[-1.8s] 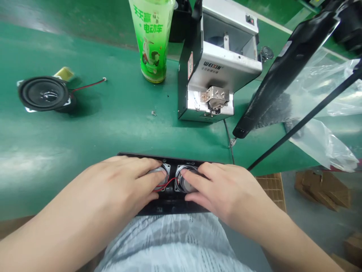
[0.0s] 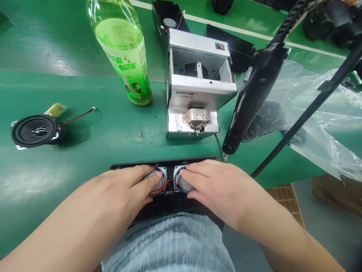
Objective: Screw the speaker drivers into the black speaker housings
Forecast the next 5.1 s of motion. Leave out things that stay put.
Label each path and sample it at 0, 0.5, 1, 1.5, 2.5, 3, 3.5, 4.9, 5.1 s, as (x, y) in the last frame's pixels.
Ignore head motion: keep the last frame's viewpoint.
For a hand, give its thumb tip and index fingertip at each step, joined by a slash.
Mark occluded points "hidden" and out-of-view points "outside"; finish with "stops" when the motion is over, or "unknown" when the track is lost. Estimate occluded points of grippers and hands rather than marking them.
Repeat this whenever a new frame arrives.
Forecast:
black electric screwdriver: (253, 98) (253, 98) (253, 102) (296, 106) hidden hidden hidden hidden hidden
left hand: (147, 192)/(163, 180) (149, 191)/(162, 179) (177, 194)/(183, 177) (185, 183)/(190, 172) (177, 187)/(189, 177) (175, 188)/(189, 174) (176, 186)/(189, 174) (200, 187)/(202, 191) (197, 188)/(198, 193)
right hand: (190, 191)/(182, 178) (188, 191)/(180, 177) (254, 128)/(254, 102) (311, 113)/(264, 104) unknown

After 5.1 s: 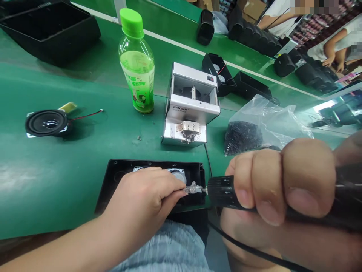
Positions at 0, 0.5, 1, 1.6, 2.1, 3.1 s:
black electric screwdriver: hidden hidden (275, 165) (262, 159) (269, 168) (256, 69)
left hand: (182, 187)/(182, 192) (184, 182)/(177, 191) (174, 189)/(175, 178) (173, 189)/(175, 179) (173, 187)/(173, 182) (171, 191)/(178, 177)

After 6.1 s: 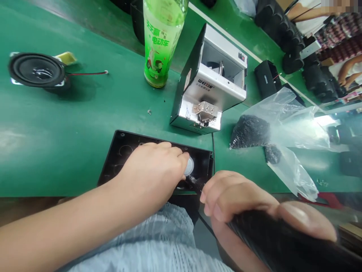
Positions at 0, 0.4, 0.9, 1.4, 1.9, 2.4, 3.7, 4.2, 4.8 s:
black electric screwdriver: (277, 238) (287, 250) hidden hidden (327, 124) (247, 102) hidden hidden hidden
black speaker housing with two drivers: (158, 165) (159, 165) (157, 164) (159, 160) (160, 159) (158, 161) (162, 158) (161, 157) (163, 159)
left hand: (174, 173)/(181, 160) (173, 174)/(181, 162) (175, 169)/(182, 160) (173, 183)/(181, 172) (172, 183)/(181, 172) (174, 183)/(182, 170) (168, 182)/(176, 167) (172, 176)/(171, 158) (159, 174)/(166, 162)
right hand: (287, 205)/(225, 228) (245, 213)/(260, 221) unknown

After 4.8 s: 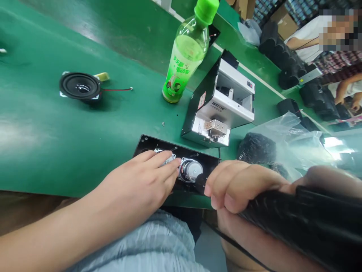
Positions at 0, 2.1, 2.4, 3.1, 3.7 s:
black electric screwdriver: (288, 215) hidden hidden hidden outside
left hand: (170, 183)/(177, 172) (168, 185)/(164, 185) stops

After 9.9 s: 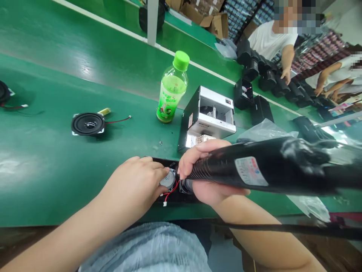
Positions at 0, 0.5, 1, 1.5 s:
black electric screwdriver: (244, 150) (233, 149) (331, 104) (327, 129)
black speaker housing with two drivers: (175, 180) (175, 182) (183, 183) (185, 182)
left hand: (163, 185)/(166, 179) (160, 185)/(166, 177) (170, 184)/(175, 172) (166, 183)/(177, 173)

